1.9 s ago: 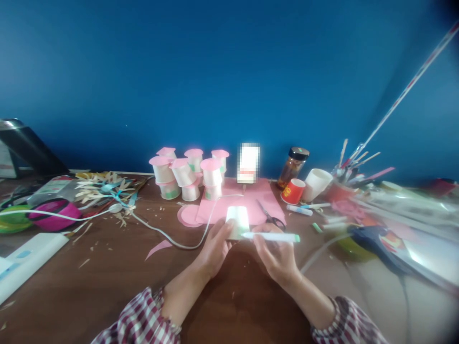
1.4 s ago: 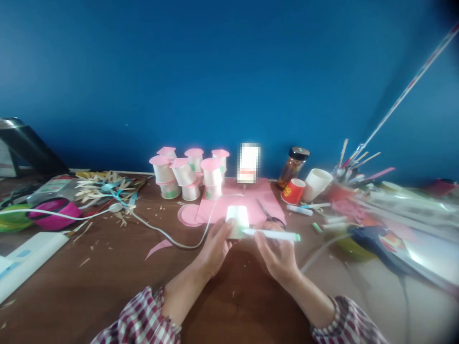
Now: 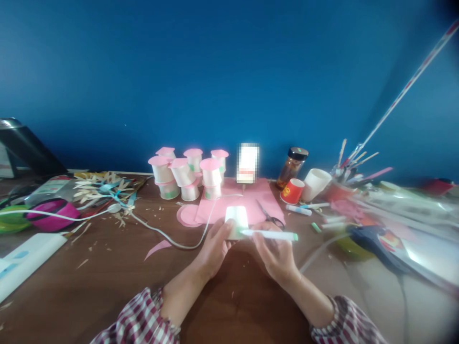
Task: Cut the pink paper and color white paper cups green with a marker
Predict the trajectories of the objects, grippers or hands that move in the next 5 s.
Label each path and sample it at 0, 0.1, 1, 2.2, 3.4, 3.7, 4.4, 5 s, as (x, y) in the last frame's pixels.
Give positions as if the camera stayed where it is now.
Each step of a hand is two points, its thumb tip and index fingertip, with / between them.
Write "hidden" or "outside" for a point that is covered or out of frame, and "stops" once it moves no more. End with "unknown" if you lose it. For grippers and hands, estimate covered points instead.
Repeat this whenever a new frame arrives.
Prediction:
green marker with white barrel: (270, 234) (270, 235) (271, 235) (271, 232) (265, 247) stops

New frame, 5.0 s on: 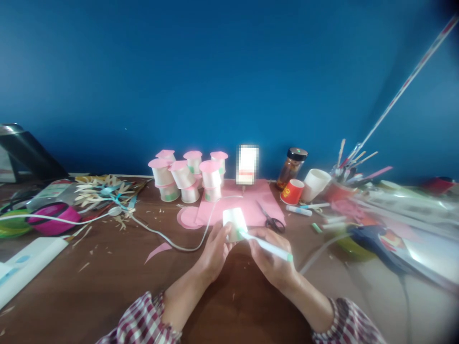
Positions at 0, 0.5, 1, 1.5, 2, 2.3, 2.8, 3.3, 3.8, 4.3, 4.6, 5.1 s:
left hand: (230, 223)/(234, 223) (230, 222)/(234, 222) (229, 223)/(233, 221) (231, 223)/(234, 223) (228, 223)/(232, 223) (228, 223)/(232, 224) (226, 223)/(232, 223) (226, 222)/(235, 222) (237, 231)/(235, 228) (229, 222)/(239, 226) stops

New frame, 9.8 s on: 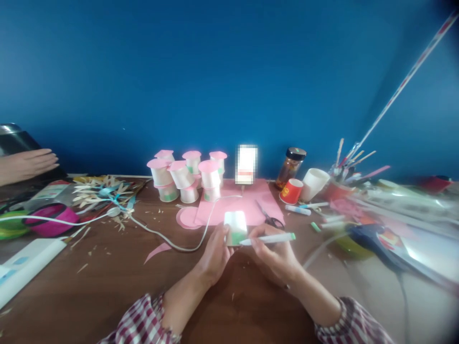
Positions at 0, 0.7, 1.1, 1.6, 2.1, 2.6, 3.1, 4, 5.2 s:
left hand: (228, 223)/(236, 225) (227, 224)/(235, 226) (227, 224)/(236, 227) (235, 231)/(236, 230) unknown
right hand: (252, 238)/(253, 243) (252, 237)/(252, 242) (254, 235)/(254, 241) (252, 236)/(252, 241) (257, 230)/(257, 237) (254, 236)/(253, 237) stops

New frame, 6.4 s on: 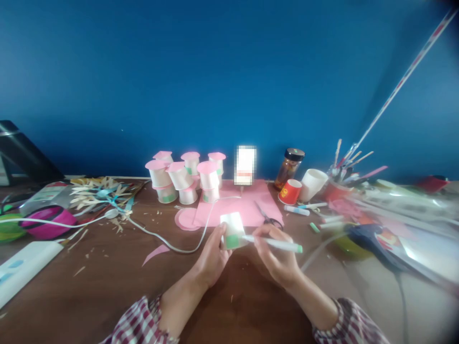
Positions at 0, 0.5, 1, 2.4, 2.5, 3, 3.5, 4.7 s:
right hand: (256, 237)/(255, 241) (255, 239)/(253, 242) (254, 238)/(252, 242) (253, 241)/(253, 247) (253, 239)/(252, 245) (253, 239)/(254, 247) (252, 241)/(255, 251) (253, 237)/(254, 245)

